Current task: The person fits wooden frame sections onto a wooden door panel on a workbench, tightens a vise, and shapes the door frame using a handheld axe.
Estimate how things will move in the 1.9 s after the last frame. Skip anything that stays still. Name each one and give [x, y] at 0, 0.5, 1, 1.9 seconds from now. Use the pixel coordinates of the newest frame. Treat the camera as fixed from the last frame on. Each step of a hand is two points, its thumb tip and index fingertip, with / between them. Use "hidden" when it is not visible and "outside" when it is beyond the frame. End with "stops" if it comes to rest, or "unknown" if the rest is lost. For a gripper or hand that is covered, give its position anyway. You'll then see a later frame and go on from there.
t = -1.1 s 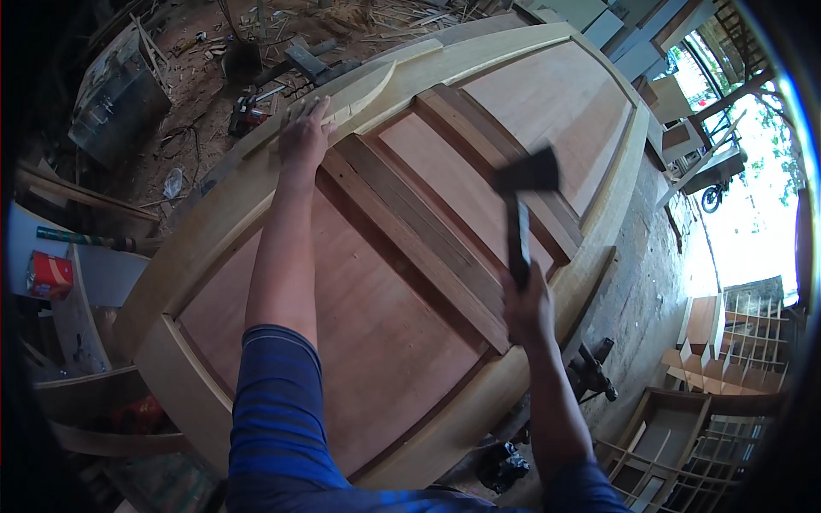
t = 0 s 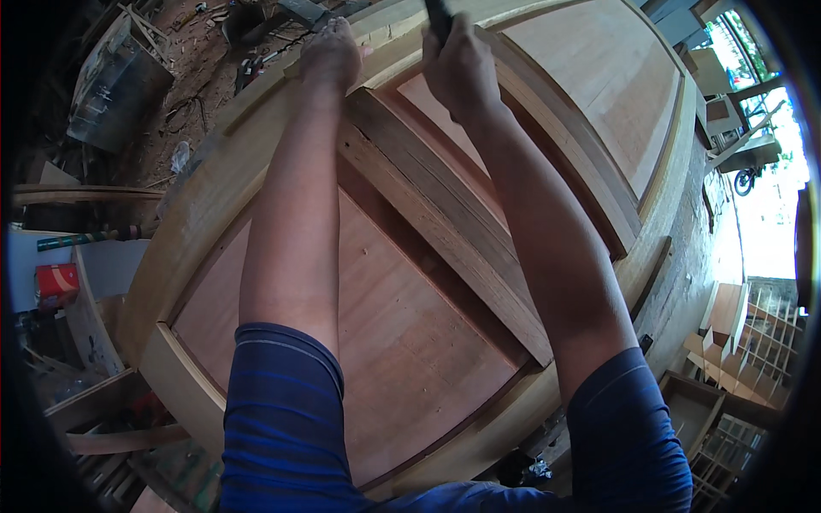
dark-handled hand axe: [437, 15] [433, 61] [533, 258] [321, 72]
curved pale wooden strip: [375, 46] [352, 59] [281, 112] [303, 89]
left hand: [368, 46]/[340, 19] [345, 69]/[323, 44] [255, 141]/[223, 106] [281, 114]/[255, 84]
right hand: [428, 30]/[451, 26] [441, 104]/[458, 115] [516, 318]/[523, 315] [339, 122]/[366, 118]

